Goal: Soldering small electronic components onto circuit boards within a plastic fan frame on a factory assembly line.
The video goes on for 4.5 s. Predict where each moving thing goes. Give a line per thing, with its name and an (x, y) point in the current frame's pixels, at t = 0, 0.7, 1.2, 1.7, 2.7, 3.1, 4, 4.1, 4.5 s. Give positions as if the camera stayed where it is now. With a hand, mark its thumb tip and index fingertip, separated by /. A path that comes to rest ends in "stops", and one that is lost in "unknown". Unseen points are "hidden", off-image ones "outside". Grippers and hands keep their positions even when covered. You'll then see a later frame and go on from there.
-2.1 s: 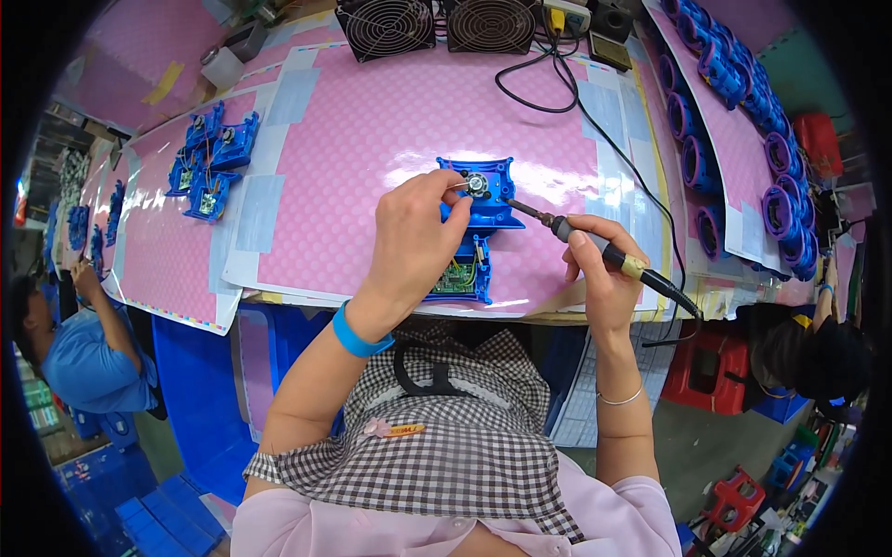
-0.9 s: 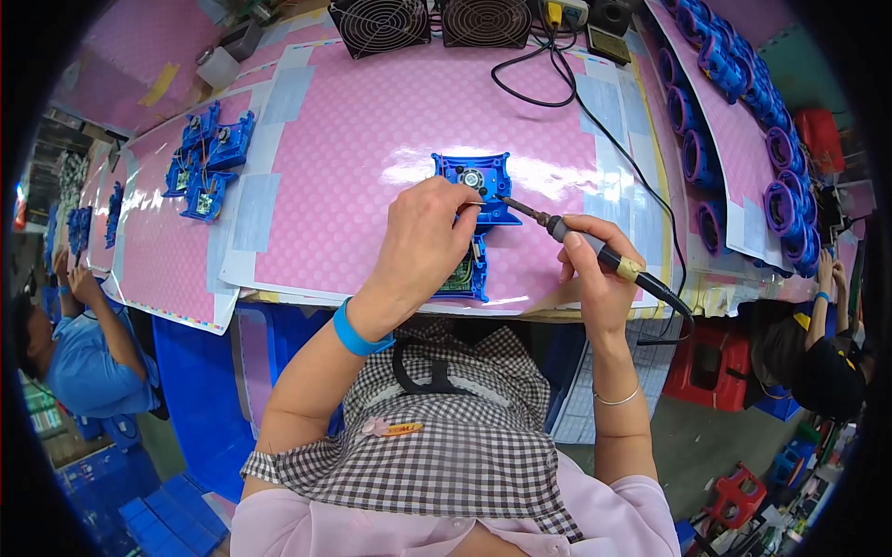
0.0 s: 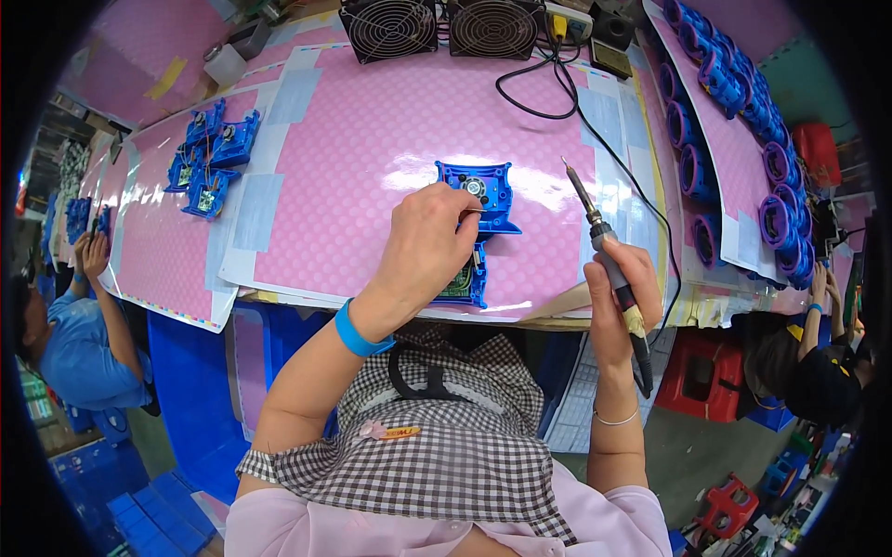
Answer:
soldering iron: (606, 248) (570, 251) (555, 252) (574, 243) (649, 144) (670, 113) (566, 190) (550, 196) (592, 232)
blue housing half with speaker: (477, 196) (477, 196) (477, 196) (477, 196) (473, 195) (275, 132) (249, 136) stops
blue housing half with circuit board: (456, 277) (456, 277) (456, 277) (456, 277) (464, 260) (223, 155) (223, 195) stops
blue housing half with speaker: hidden hidden hidden hidden hidden (657, 63) (504, 154) (502, 154) (455, 197)
blue housing half with circuit board: hidden hidden hidden hidden hidden (673, 90) (427, 267) (422, 271) (441, 279)
left hand: (470, 215)/(472, 210) (440, 207)/(438, 192) (456, 211)/(454, 199) (455, 209)/(454, 197) (485, 252)/(460, 247) (275, 162)/(270, 157) (409, 271)/(375, 283) (402, 274)/(368, 293) (361, 222)/(357, 227)
right hand: (588, 261)/(603, 237) (564, 258)/(565, 235) (541, 252)/(544, 232) (566, 249)/(569, 227) (706, 79)/(728, 71) (664, 98)/(691, 86) (535, 196)/(553, 190) (529, 203)/(535, 194) (560, 262)/(564, 233)

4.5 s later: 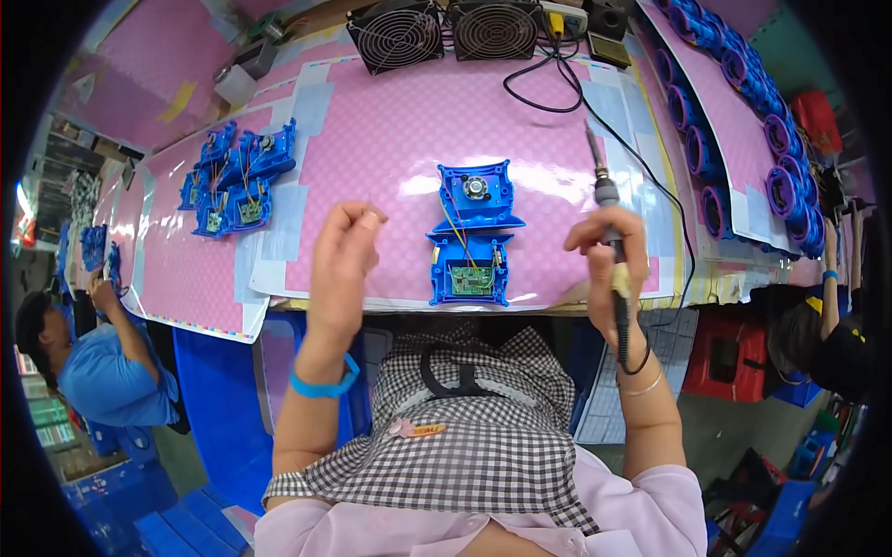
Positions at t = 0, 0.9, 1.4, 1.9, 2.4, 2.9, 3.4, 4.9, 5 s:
soldering iron: (609, 216) (557, 244) (579, 238) (574, 238) (579, 232) (579, 234) (579, 236) (570, 241) (563, 240)
left hand: (391, 224)/(387, 229) (450, 216)/(453, 207) (472, 214)/(475, 205) (477, 210)/(479, 200) (468, 203)/(454, 201) (480, 211)/(478, 202) (481, 217)/(481, 207) (460, 210)/(456, 200) (461, 211)/(460, 201)
right hand: (583, 246)/(584, 220) (554, 241)/(544, 227) (575, 232)/(566, 222) stops

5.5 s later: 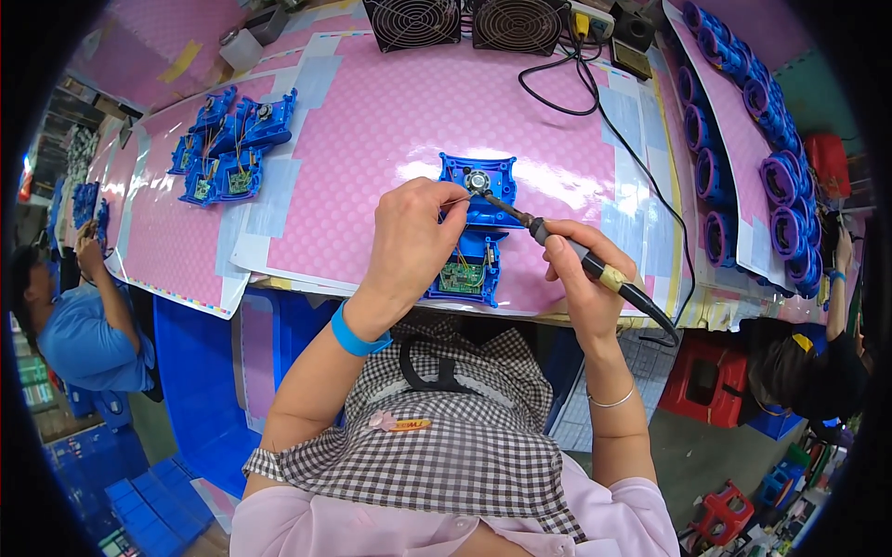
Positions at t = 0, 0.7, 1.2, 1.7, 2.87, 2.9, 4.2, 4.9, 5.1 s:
soldering iron: (557, 244) (530, 258) (700, 237) (789, 227) (582, 181) (576, 193) (560, 253) (585, 256) (581, 255)
blue housing half with speaker: (478, 189) (465, 196) (288, 105) hidden (282, 109) stops
blue housing half with circuit board: (463, 269) (452, 274) (243, 162) hidden (273, 161) stops
blue housing half with speaker: hidden hidden hidden (821, 231) (507, 187) (509, 190) (492, 191) stops
blue housing half with circuit board: hidden hidden hidden (802, 230) (434, 248) (433, 248) (476, 268) stops
left hand: (459, 206)/(458, 195) (407, 192)/(409, 195) (273, 244)/(289, 234) (317, 216)/(338, 215) (430, 232)/(399, 221) (420, 233)/(390, 222) (454, 200)/(458, 185) (487, 207)/(490, 195) (487, 204)/(494, 196)
right hand: (551, 238)/(548, 220) (492, 315)/(519, 278) (273, 165)/(272, 137) (788, 215)/(802, 217) (537, 186)/(569, 185) (531, 203)/(562, 201) (558, 254)/(552, 234) (582, 252)/(577, 235) (577, 252)/(574, 235)

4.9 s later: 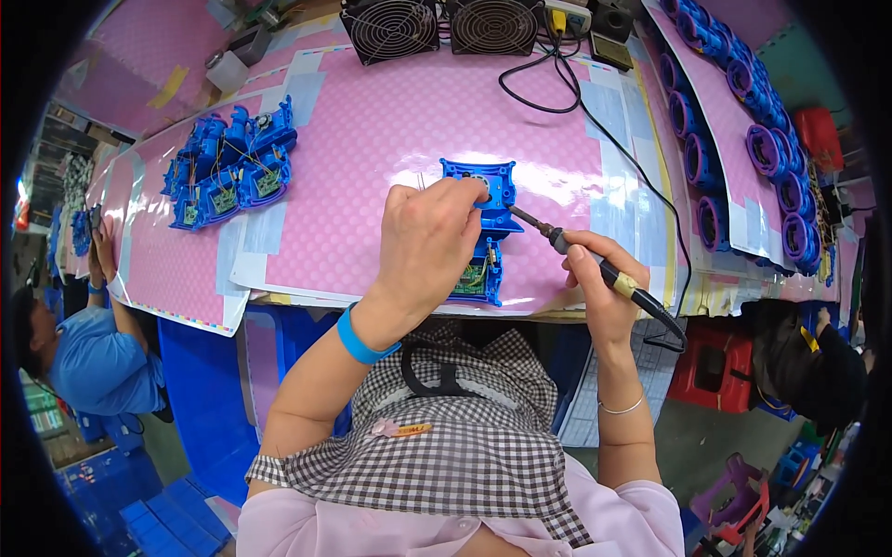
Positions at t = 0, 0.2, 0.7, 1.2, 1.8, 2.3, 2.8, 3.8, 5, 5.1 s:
soldering iron: (577, 252) (574, 251) (574, 250) (572, 246) (573, 248) (581, 250) (572, 250) (593, 248) (556, 249) (554, 248)
left hand: (476, 211)/(478, 199) (476, 208)/(482, 200) (445, 189)/(448, 178) (452, 197)/(444, 185) (486, 214)/(479, 206) (488, 214)/(480, 204) (488, 213)/(480, 203) (486, 213)/(480, 205) (468, 208)/(461, 197) (467, 208)/(461, 198)
right hand: (574, 248)/(569, 232) (570, 248)/(565, 233) (571, 248)/(566, 232) (569, 245)/(563, 230) (570, 246)/(564, 231) (578, 249)/(572, 234) (568, 249)/(564, 232) (590, 248)/(588, 229) (547, 247)/(545, 230) (544, 248)/(543, 232)

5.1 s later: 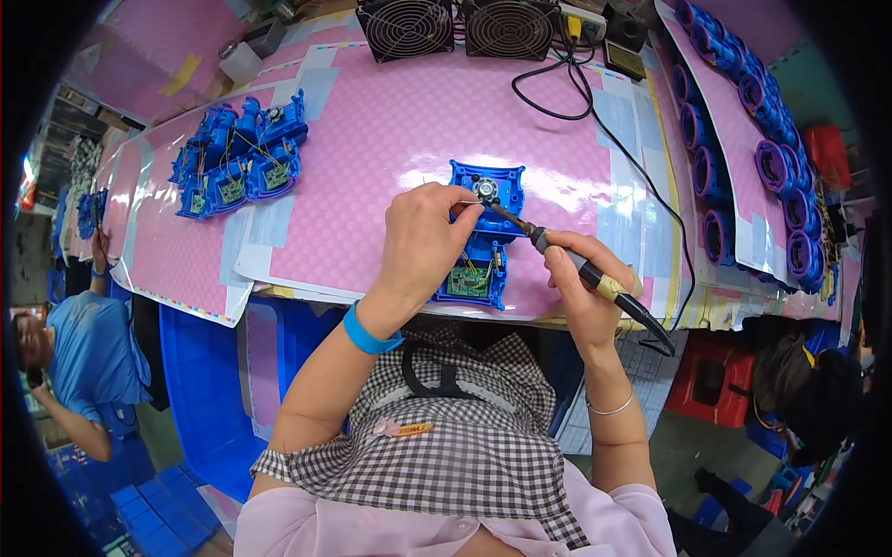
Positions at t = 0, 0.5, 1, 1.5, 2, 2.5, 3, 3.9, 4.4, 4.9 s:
soldering iron: (560, 253) (594, 248) (547, 252) (315, 137) (250, 145) (782, 177) (625, 184) (518, 204) (563, 252) (540, 248)
blue housing half with speaker: (486, 196) (486, 196) (490, 197) (320, 114) hidden hidden hidden hidden hidden hidden
blue housing half with circuit board: (471, 274) (471, 274) (472, 273) (308, 172) hidden hidden hidden hidden hidden hidden
blue housing half with speaker: hidden hidden hidden hidden hidden (795, 172) (562, 160) (460, 176) (464, 191) (464, 191)
blue housing half with circuit board: hidden hidden hidden hidden hidden (775, 168) (560, 192) (438, 253) (445, 269) (445, 269)
left hand: (474, 209)/(468, 198) (479, 208)/(473, 198) (381, 190)/(385, 199) (243, 246)/(266, 257) (266, 246)/(278, 244) (226, 245)/(234, 223) (396, 226)/(386, 241) (414, 264)/(396, 271) (394, 203)/(401, 198) (425, 210)/(430, 201)
right hand: (550, 253)/(550, 236) (590, 252)/(590, 232) (497, 311)/(529, 273) (325, 191)/(312, 154) (246, 167)/(236, 144) (779, 165)/(792, 167) (588, 199)/(615, 189) (513, 220)/(511, 217) (566, 255)/(556, 241) (538, 246)/(531, 230)

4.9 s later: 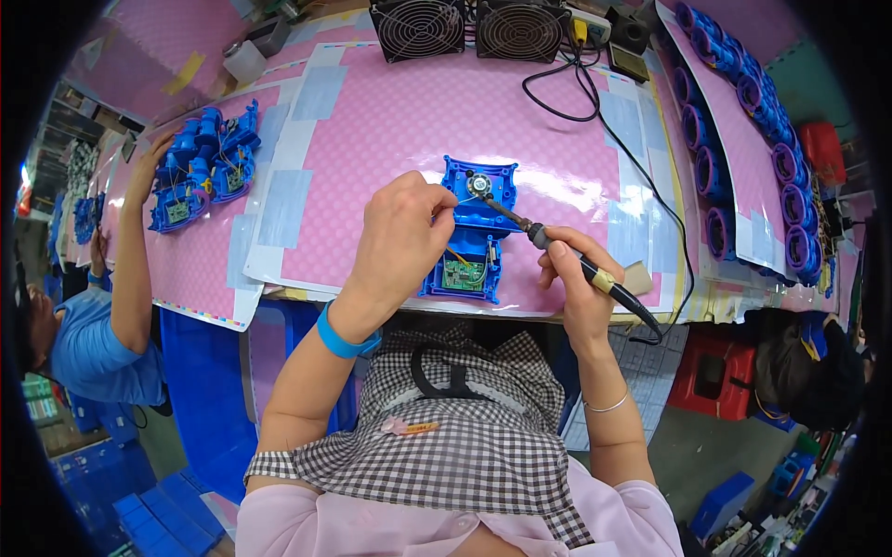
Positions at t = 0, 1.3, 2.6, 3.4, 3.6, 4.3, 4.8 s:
soldering iron: (556, 246) (569, 243) (573, 246) (572, 246) (571, 248) (593, 247) (596, 247)
left hand: (444, 210)/(448, 202) (471, 201)/(475, 187) (482, 212)/(480, 205) (483, 209)/(483, 208) (482, 211)/(480, 206) stops
right hand: (555, 245)/(546, 230) (569, 242)/(561, 228) (571, 244)/(566, 230) (570, 244)/(564, 230) (568, 247)/(563, 232) (593, 248)/(588, 234) (597, 248)/(593, 231)

